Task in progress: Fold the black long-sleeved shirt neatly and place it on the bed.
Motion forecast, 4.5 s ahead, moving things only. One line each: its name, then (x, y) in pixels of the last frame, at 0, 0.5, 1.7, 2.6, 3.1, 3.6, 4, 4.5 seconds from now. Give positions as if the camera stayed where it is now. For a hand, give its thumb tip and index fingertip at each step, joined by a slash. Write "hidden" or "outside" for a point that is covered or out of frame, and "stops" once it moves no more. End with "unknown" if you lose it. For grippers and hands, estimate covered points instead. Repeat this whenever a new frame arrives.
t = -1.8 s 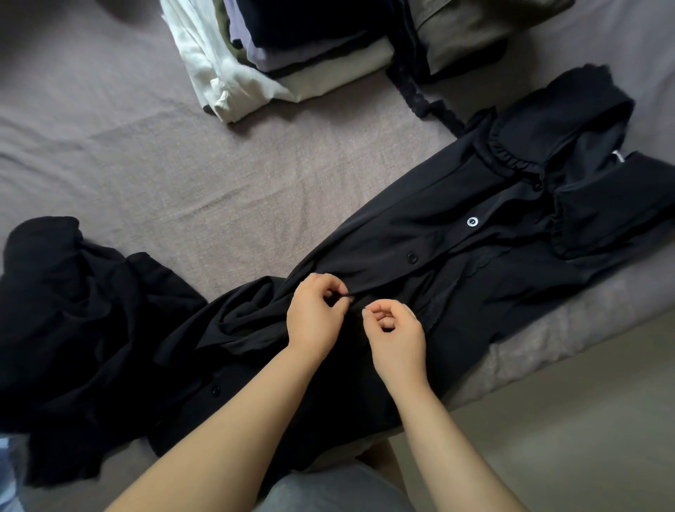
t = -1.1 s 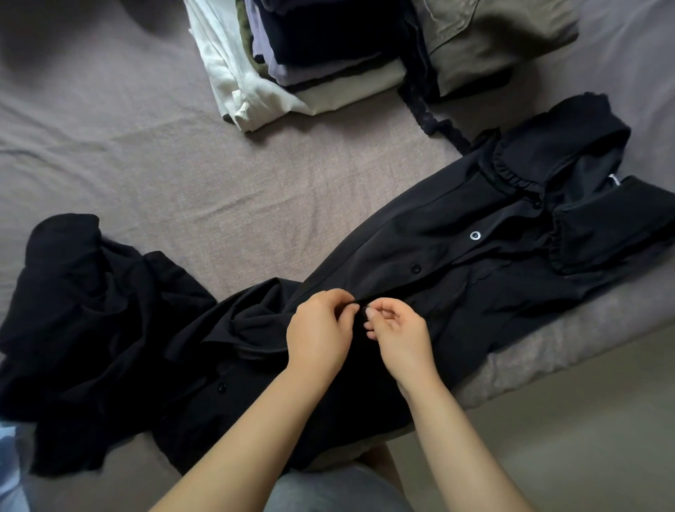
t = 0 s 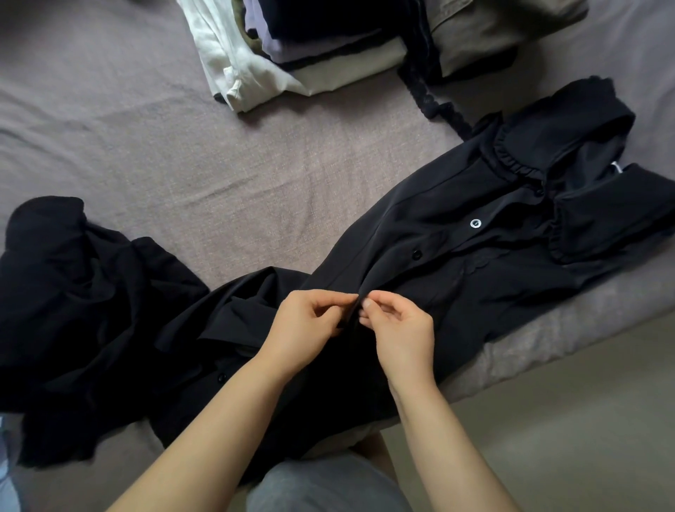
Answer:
black button-up collared shirt: (425, 268) (423, 267) (425, 268) (385, 297) (379, 303) (369, 307) stops
left hand: (338, 309)/(360, 294) (361, 298)/(360, 302) (355, 294)/(360, 299) (276, 326)/(280, 318) (286, 341)/(288, 338) (266, 333)/(277, 328) (262, 332)/(277, 328) (267, 339)/(280, 331)
right hand: (366, 300)/(366, 293) (359, 294)/(353, 304) (366, 296)/(376, 287) (288, 332)/(293, 341) (308, 360)/(312, 364) (277, 359)/(278, 358) stops

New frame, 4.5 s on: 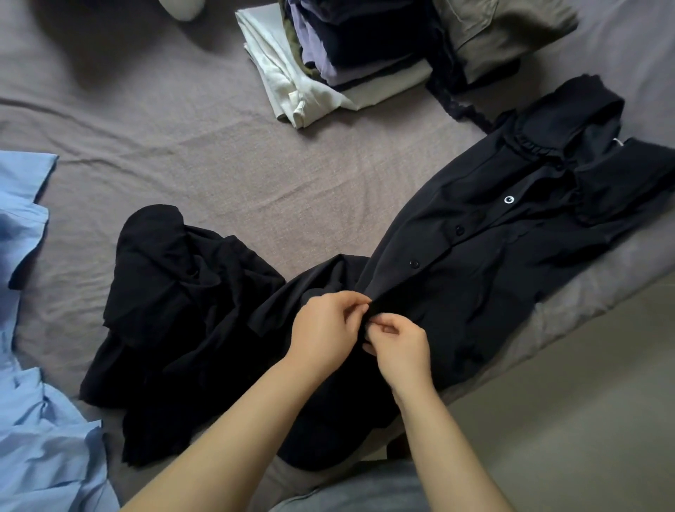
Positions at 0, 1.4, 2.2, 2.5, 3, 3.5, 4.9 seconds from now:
black button-up collared shirt: (447, 266) (448, 266) (448, 267) (449, 266) (448, 269) (449, 269) (437, 278)
left hand: (363, 301)/(370, 296) (357, 320)/(363, 312) (362, 341)/(365, 328) (358, 322)/(364, 313) (363, 327)/(360, 321) (364, 327)/(367, 316) (296, 374)/(293, 356)
right hand: (371, 325)/(365, 320) (367, 321)/(366, 315) (360, 319)/(362, 322) (367, 322)/(364, 322) (365, 319)/(370, 311) (369, 322)/(376, 312) (346, 366)/(337, 368)

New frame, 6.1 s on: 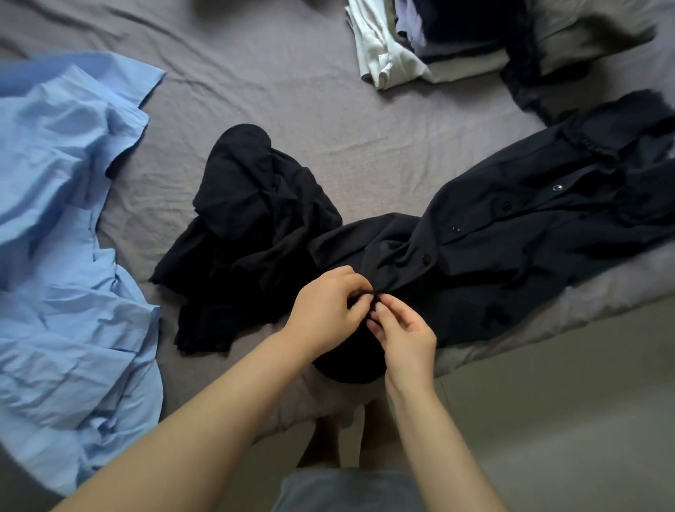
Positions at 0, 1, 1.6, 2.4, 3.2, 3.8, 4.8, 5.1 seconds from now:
black button-up collared shirt: (480, 238) (494, 243) (495, 245) (491, 248) (500, 240) (516, 219) (608, 198) (626, 194)
left hand: (370, 292)/(373, 290) (373, 310)/(377, 300) (375, 308)/(378, 302) (379, 311)/(383, 300) (378, 298)/(383, 300) (434, 213)/(429, 221) outside outside
right hand: (377, 306)/(378, 295) (384, 309)/(384, 302) (382, 312)/(385, 298) (385, 310)/(387, 306) (392, 296)/(400, 288) (542, 235)/(536, 236) outside outside

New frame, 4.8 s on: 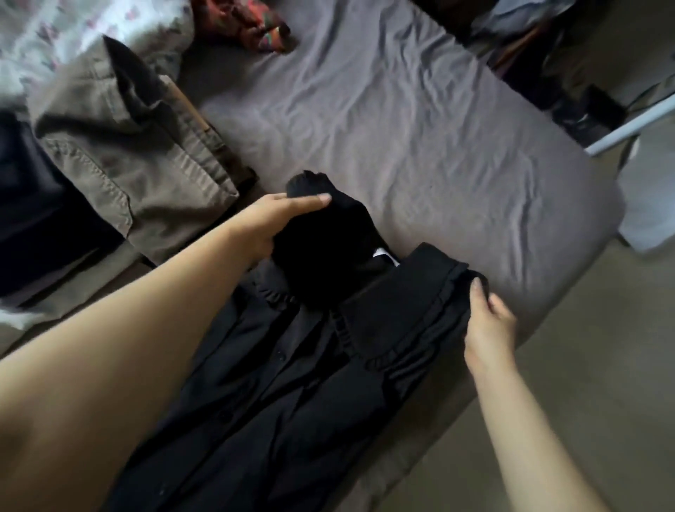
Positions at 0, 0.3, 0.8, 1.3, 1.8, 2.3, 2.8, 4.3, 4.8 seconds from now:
black button-up collared shirt: (237, 449) (269, 419) (265, 421) (260, 415) (282, 394) (278, 387) (266, 449) (207, 461) (207, 463)
left hand: (331, 200)/(331, 211) (312, 123)/(334, 146) (317, 112)/(326, 129) (277, 214)/(275, 220) (262, 278)/(241, 249) outside outside outside outside
right hand: (474, 279)/(461, 287) (462, 247)/(462, 258) (468, 199)/(463, 207) (419, 222)/(412, 228) (440, 270)/(442, 273) outside outside outside outside

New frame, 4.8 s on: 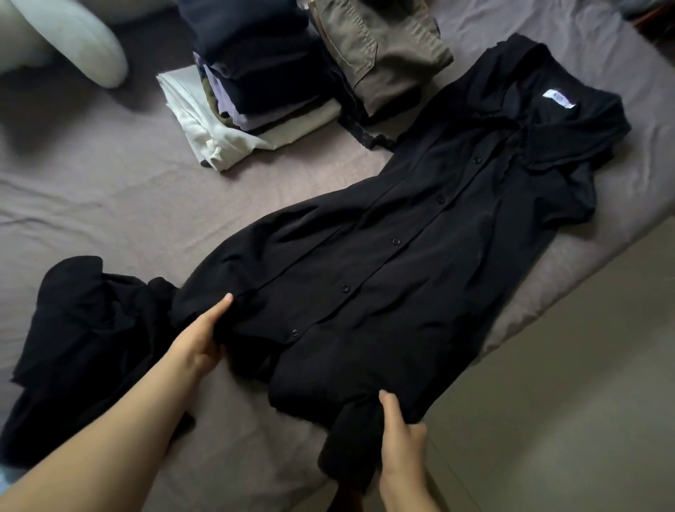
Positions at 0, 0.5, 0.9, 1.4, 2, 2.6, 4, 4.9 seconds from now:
black button-up collared shirt: (401, 259) (386, 263) (384, 261) (390, 256) (404, 238) (434, 255) (442, 197) (436, 213)
left hand: (236, 296)/(245, 301) (224, 318)/(225, 334) (223, 365)/(213, 375) (433, 316)/(418, 303) (490, 327)/(457, 266) (482, 356)/(479, 315) (440, 172)/(422, 167) (423, 237)/(405, 219)
right hand: (373, 396)/(379, 392) (354, 451)/(370, 460) (346, 459)/(371, 457) (531, 253)/(524, 256) (577, 125)/(578, 137) (632, 152)/(639, 157) (404, 136)/(391, 125) (409, 208)/(403, 222)

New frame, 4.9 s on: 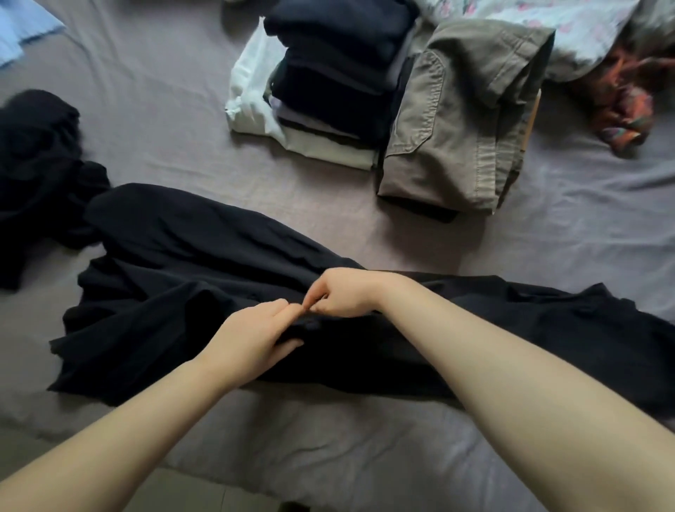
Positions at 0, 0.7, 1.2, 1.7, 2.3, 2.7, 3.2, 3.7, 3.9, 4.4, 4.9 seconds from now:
black button-up collared shirt: (337, 333) (336, 324) (360, 322) (364, 300) (346, 285) (237, 270) (287, 279) (280, 290) (278, 287) (297, 292) (342, 307)
left hand: (300, 340)/(302, 309) (282, 275)/(268, 283) (295, 272)/(305, 250) (292, 246)/(291, 207) (155, 361)/(148, 337) (29, 169)/(31, 165) (112, 282)/(126, 297) (57, 288)/(60, 298) (60, 290)/(33, 276) (433, 357)/(435, 311) (530, 373)/(514, 330)
right hand: (313, 303)/(300, 310) (414, 294)/(422, 279) (464, 298)/(466, 275) (447, 266)/(455, 234) (281, 293)/(303, 291) (202, 210)/(206, 200) (168, 217)/(186, 215) (134, 238)/(153, 209) (211, 300)/(237, 274) (568, 351)/(554, 373) outside/(637, 344)

